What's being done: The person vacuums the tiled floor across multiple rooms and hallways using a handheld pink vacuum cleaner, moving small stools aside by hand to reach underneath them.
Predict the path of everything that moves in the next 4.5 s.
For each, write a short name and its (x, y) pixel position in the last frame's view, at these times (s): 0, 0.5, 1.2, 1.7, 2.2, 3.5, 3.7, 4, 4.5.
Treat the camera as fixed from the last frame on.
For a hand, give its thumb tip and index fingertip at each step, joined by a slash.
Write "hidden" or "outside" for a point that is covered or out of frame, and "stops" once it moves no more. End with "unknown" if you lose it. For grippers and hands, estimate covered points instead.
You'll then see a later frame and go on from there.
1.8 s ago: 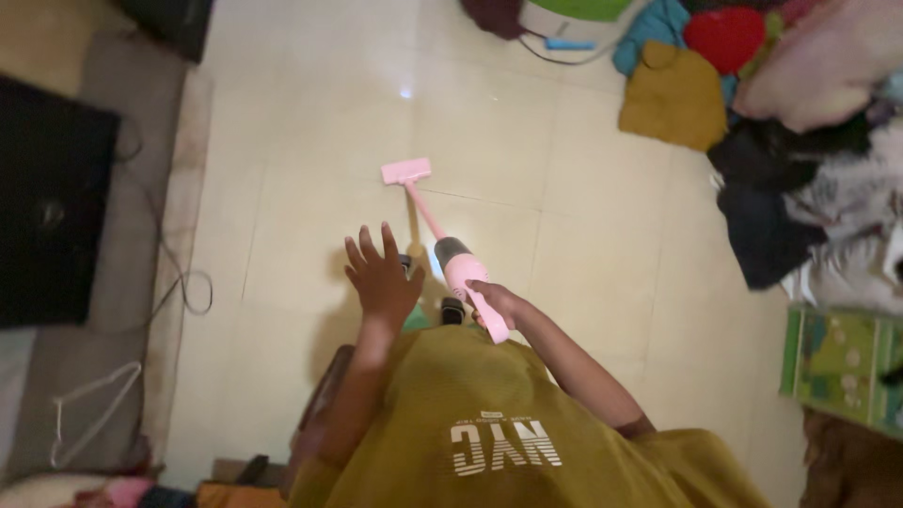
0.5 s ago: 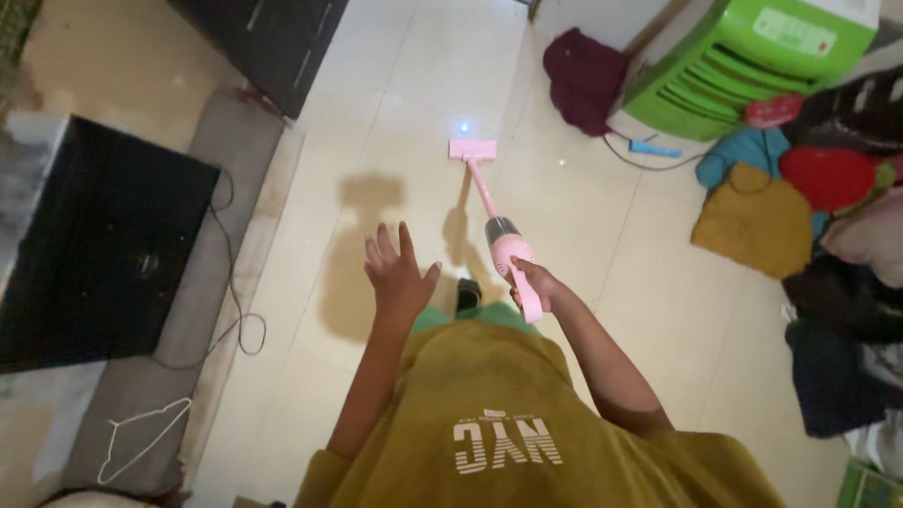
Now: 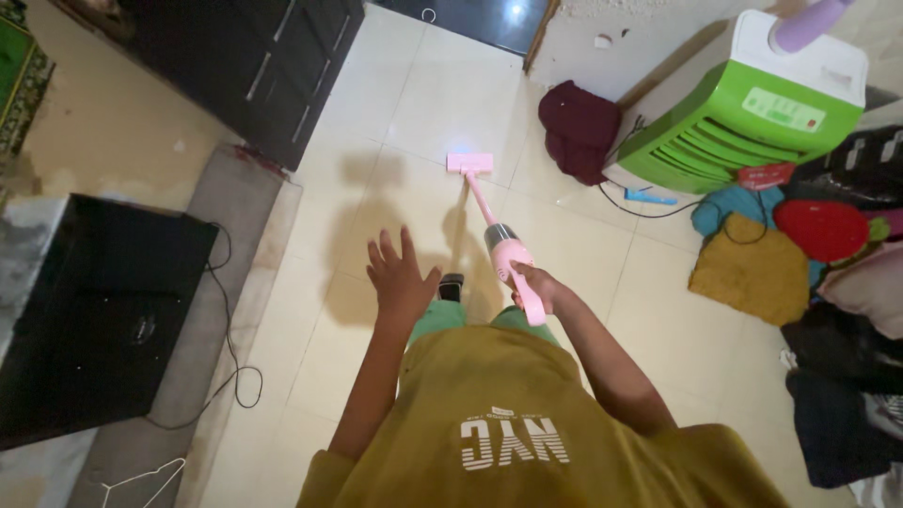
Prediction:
pink handheld stick vacuum cleaner: (499, 237) (529, 268) (549, 377) (600, 454) (633, 471) (477, 406) (461, 396) (458, 404) (506, 460)
left hand: (440, 270)/(402, 227) (481, 309)/(437, 280) (545, 466)/(489, 455) outside outside outside outside outside outside
right hand: (513, 263)/(512, 280) (553, 296)/(557, 311) (589, 395)/(592, 406) (643, 463)/(655, 472) (674, 474)/(687, 485) (507, 403)/(527, 412) (492, 391)/(511, 401) (485, 404)/(504, 411) (536, 466)/(550, 477)

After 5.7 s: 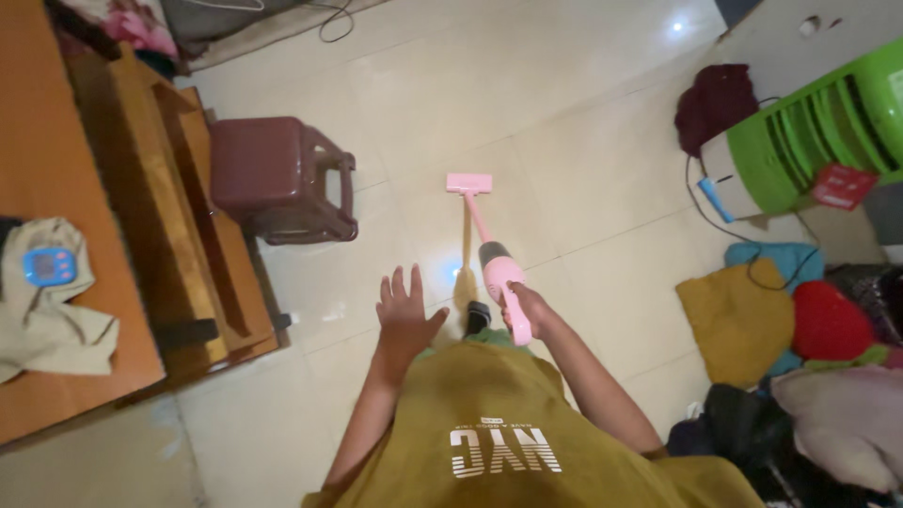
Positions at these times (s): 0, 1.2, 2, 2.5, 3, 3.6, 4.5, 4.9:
pink handheld stick vacuum cleaner: (494, 254) (491, 189) (504, 72) (536, 14) outside outside outside outside
left hand: (447, 314)/(414, 266) (435, 239)/(404, 186) (440, 53)/outside outside outside outside outside outside
right hand: (509, 284)/(504, 300) (497, 217)/(489, 230) (504, 96)/(491, 107) (532, 36)/(516, 48) outside/(555, 1) (494, 5)/(478, 9) outside outside

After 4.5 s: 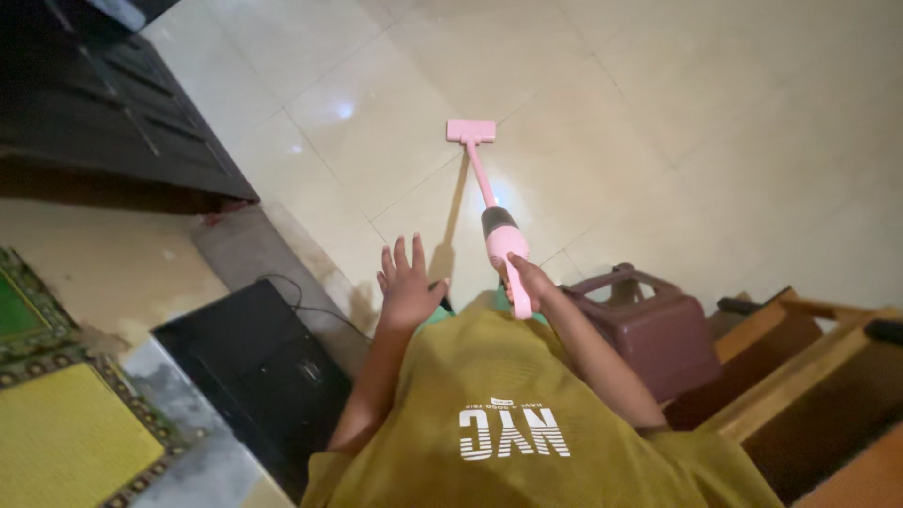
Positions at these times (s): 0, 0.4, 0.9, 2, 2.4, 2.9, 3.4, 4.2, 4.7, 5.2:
pink handheld stick vacuum cleaner: (497, 222) (486, 206) (501, 120) (523, 122) (531, 208) (531, 209) (576, 187) (729, 112) (817, 75) (891, 33)
left hand: (448, 284)/(414, 236) (436, 258)/(407, 206) (439, 171)/(406, 123) (441, 116)/(431, 61) (452, 194)/(456, 137) (450, 185)/(463, 129) (518, 158)/(535, 104) (720, 58)/outside (843, 13)/outside (884, 19)/(847, 6)
right hand: (510, 255)/(505, 275) (499, 240)/(492, 258) (512, 150)/(504, 169) (521, 156)/(506, 170) (516, 238)/(495, 247) (514, 237)/(494, 240) (559, 214)/(538, 220) (717, 141)/(700, 150) (813, 105)/(783, 113) (889, 64)/(864, 79)

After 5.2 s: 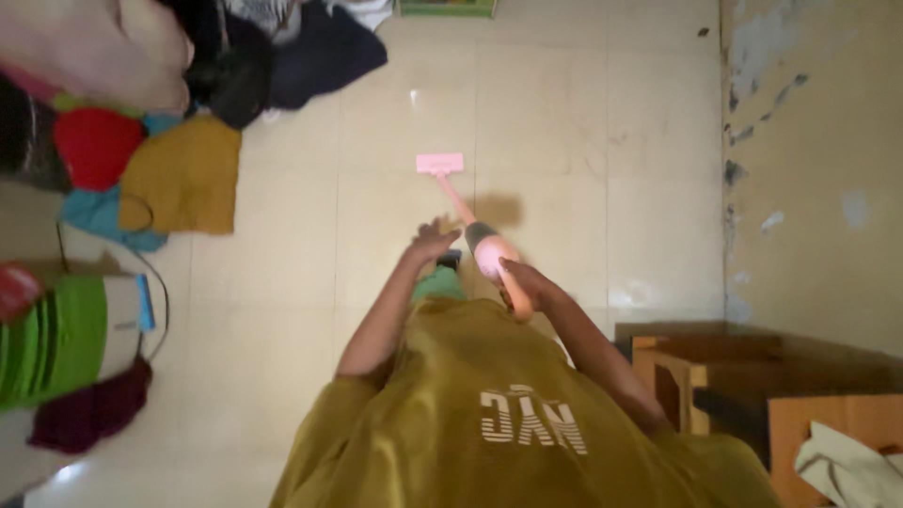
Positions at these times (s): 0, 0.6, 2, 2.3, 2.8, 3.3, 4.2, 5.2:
pink handheld stick vacuum cleaner: (478, 236) (489, 193) (499, 290) (456, 293) (380, 347) (296, 406) outside outside
left hand: (463, 229)/(436, 215) (497, 174)/(508, 190) (516, 323)/(493, 360) (502, 333)/(482, 380) (433, 402)/(416, 455) (341, 463)/outside outside outside
right hand: (501, 260)/(499, 284) (516, 210)/(520, 233) (525, 258)/(546, 251) (477, 260)/(498, 250) (397, 316)/(419, 310) (312, 376)/(332, 364) outside outside

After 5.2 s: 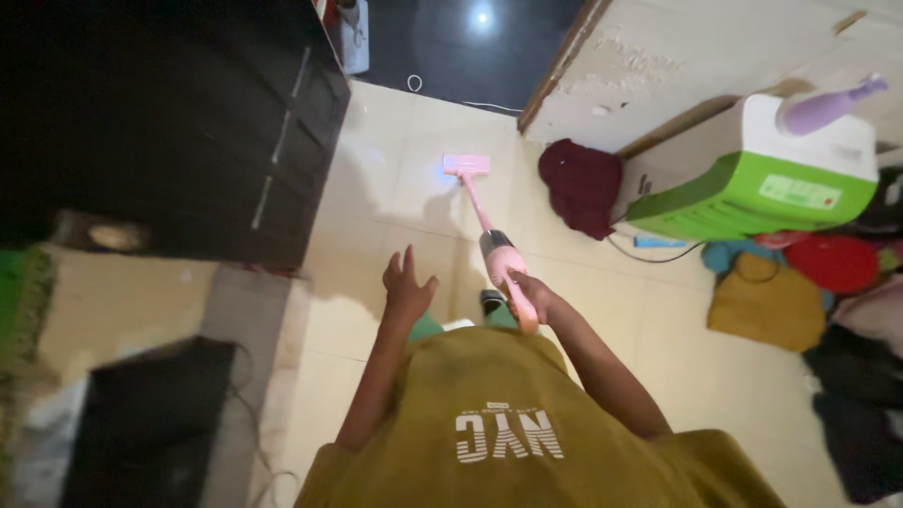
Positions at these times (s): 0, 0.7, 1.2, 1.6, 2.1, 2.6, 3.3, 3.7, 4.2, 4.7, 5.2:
pink handheld stick vacuum cleaner: (494, 243) (452, 312) (447, 395) (431, 446) (458, 485) (540, 470) (644, 441) (608, 481) (503, 485) (499, 456) (528, 477)
left hand: (437, 283)/(408, 249) (379, 341)/(358, 301) (374, 409)/(367, 359) (358, 444)/(372, 392) (410, 473)/(439, 427) (495, 462)/(521, 417) (610, 404)/(641, 370) (597, 421)/(634, 397) (519, 427)/(564, 415) (528, 399)/(573, 395) (556, 429)/(599, 428)
right hand: (509, 269)/(503, 287) (459, 342)/(448, 358) (448, 435)/(433, 449) (420, 487)/(397, 496) outside (520, 498)/(496, 494) (618, 462)/(599, 464) (576, 489)/(554, 484) (469, 476)/(453, 468) (472, 440)/(459, 426) (499, 460)/(482, 447)

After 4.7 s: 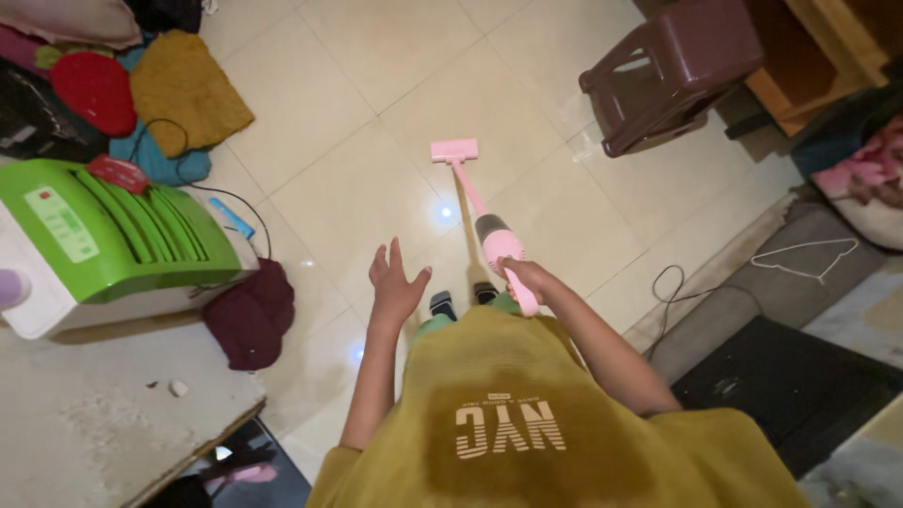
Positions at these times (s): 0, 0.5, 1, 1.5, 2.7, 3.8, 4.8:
pink handheld stick vacuum cleaner: (490, 229) (482, 193) (485, 115) (452, 32) outside (293, 13) (445, 73)
left hand: (429, 272)/(393, 240) (428, 230)/(395, 197) (429, 134)/(393, 103) (375, 43)/(344, 6) outside outside outside
right hand: (499, 259)/(501, 276) (493, 225)/(497, 245) (498, 144)/(503, 164) (460, 58)/(461, 81) outside (255, 10)/(236, 5) (416, 62)/(404, 61)

